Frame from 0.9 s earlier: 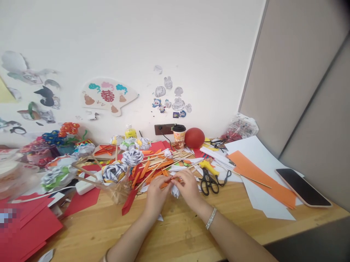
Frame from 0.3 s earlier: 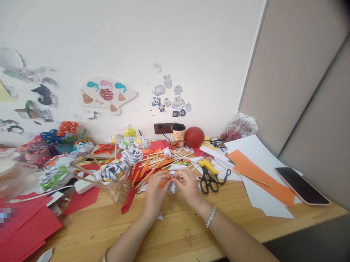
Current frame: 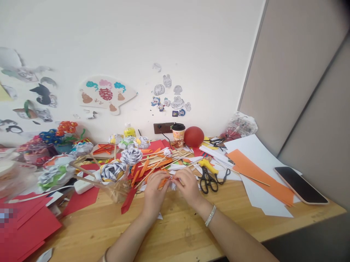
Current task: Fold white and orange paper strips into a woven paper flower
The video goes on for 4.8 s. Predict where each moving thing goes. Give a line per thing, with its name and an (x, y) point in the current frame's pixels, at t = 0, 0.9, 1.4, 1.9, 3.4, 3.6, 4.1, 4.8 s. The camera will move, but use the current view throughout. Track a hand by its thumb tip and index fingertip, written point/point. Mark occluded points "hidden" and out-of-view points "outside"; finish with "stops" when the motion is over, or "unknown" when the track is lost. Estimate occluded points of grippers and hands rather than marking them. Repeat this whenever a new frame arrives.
white and orange woven paper flower: (172, 184) (177, 199) (176, 198) (173, 198) (173, 198) (174, 199) (172, 197) (170, 196)
left hand: (170, 180)/(170, 177) (174, 189)/(172, 188) (173, 192)/(172, 189) (172, 190)/(171, 188) (171, 184)/(169, 187) (171, 185)/(169, 187) (169, 183)/(167, 186) (171, 181)/(167, 184)
right hand: (172, 180)/(172, 181) (173, 187)/(174, 185) (174, 187)/(175, 186) (173, 189)/(172, 187) (173, 189)/(172, 189) (172, 190)/(172, 190) (170, 191)/(168, 192) (169, 194)/(167, 191)

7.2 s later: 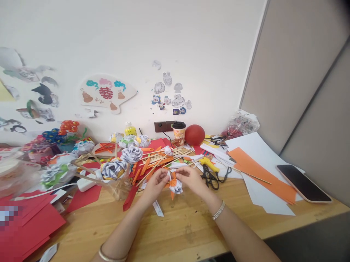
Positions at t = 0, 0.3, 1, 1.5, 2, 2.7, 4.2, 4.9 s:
white and orange woven paper flower: (175, 185) (174, 186) (172, 190) (174, 194) (172, 198) (173, 197) (174, 203) (174, 201)
left hand: (171, 175)/(170, 176) (171, 178)/(170, 175) (173, 181)/(172, 179) (173, 184)/(170, 183) (173, 184)/(172, 185) (173, 185)/(172, 187) (173, 194)/(170, 191) (174, 194)/(172, 193)
right hand: (175, 175)/(174, 174) (174, 178)/(174, 174) (173, 181)/(177, 179) (172, 184)/(175, 181) (172, 185)/(173, 185) (173, 185)/(174, 183) (173, 190)/(175, 189) (172, 194)/(173, 190)

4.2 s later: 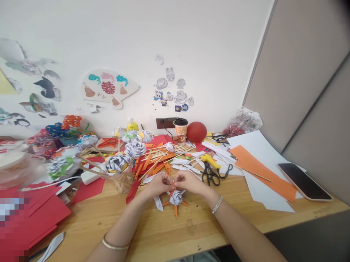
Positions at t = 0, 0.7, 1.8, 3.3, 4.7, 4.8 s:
white and orange woven paper flower: (176, 197) (175, 195) (175, 194) (175, 191) stops
left hand: (175, 188)/(172, 186) (176, 189)/(174, 188) (175, 186)/(172, 186) (175, 177)/(171, 181) (173, 175)/(170, 179) (173, 175)/(171, 179)
right hand: (175, 185)/(176, 184) (174, 189)/(174, 185) (175, 186)/(176, 184) (175, 182)/(173, 181) (173, 182)/(169, 182) (174, 182)/(170, 183)

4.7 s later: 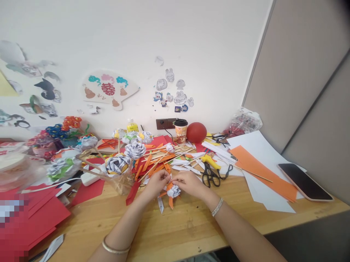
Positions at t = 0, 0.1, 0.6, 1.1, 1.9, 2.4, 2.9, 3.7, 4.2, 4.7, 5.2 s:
white and orange woven paper flower: (173, 190) (173, 190) (172, 189) (172, 189) (169, 184) (171, 176) (175, 180) (175, 177) (174, 187) (175, 194) (173, 195)
left hand: (173, 176)/(170, 180) (173, 176)/(171, 180) (172, 176)/(170, 179) (171, 175)/(170, 178) (168, 171)/(167, 175) (164, 166)/(163, 168) (170, 171)/(169, 171) (173, 175)/(174, 175) (175, 177)/(172, 180) (177, 184)/(173, 184) (175, 185)/(172, 185)
right hand: (173, 183)/(169, 183) (174, 183)/(170, 184) (173, 184)/(170, 184) (173, 182)/(172, 188) (171, 187)/(167, 181) (179, 168)/(176, 171) (176, 172)/(177, 172) (176, 174)/(176, 172) (174, 179)/(177, 177) (176, 185)/(177, 182) (173, 187)/(175, 185)

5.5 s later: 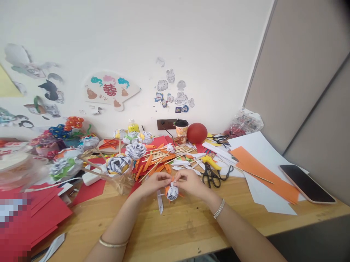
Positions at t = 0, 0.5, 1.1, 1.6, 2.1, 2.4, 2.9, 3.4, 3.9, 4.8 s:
white and orange woven paper flower: (172, 192) (173, 190) (172, 186) (169, 183) (168, 182) (168, 181) (173, 179) (177, 180) (175, 178) (176, 191)
left hand: (172, 180)/(174, 180) (174, 178)/(171, 182) (171, 175)/(168, 178) (167, 172)/(165, 176) (166, 172)/(165, 176) (166, 170)/(164, 174) (169, 169)/(169, 173) (174, 175)/(177, 169) (173, 175)/(175, 173) (177, 182)/(174, 183)
right hand: (173, 184)/(174, 183) (174, 182)/(174, 187) (174, 181)/(170, 183) (170, 186)/(166, 181) (169, 190)/(164, 181) (169, 188)/(164, 178) (178, 170)/(176, 167) (177, 173)/(175, 169) (176, 174)/(177, 173) (174, 182)/(176, 182)

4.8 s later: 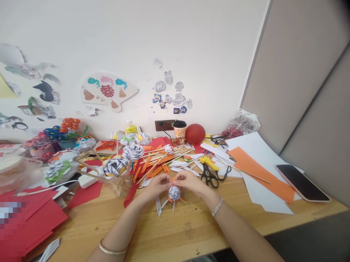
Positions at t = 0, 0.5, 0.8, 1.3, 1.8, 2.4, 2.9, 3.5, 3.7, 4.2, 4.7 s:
white and orange woven paper flower: (174, 193) (176, 184) (177, 185) (178, 187) (177, 187) (178, 188) (178, 186) (176, 182) (176, 182) (175, 180) (173, 187)
left hand: (175, 184)/(173, 185) (179, 187)/(179, 176) (179, 192)/(182, 178) (179, 192)/(184, 182) (179, 194)/(184, 182) (180, 195)/(183, 185) (180, 195)/(184, 186) (179, 192)/(177, 169) (172, 176)/(175, 172) (173, 175)/(173, 172) (174, 176)/(172, 178)
right hand: (173, 183)/(175, 183) (175, 175)/(177, 172) (176, 175)/(178, 174) (179, 175)/(179, 176) (179, 175)/(179, 176) (178, 176)/(179, 178) (179, 176)/(179, 177) (177, 176)/(174, 172) (177, 175)/(175, 172) (175, 173)/(174, 170) (171, 177)/(172, 174)

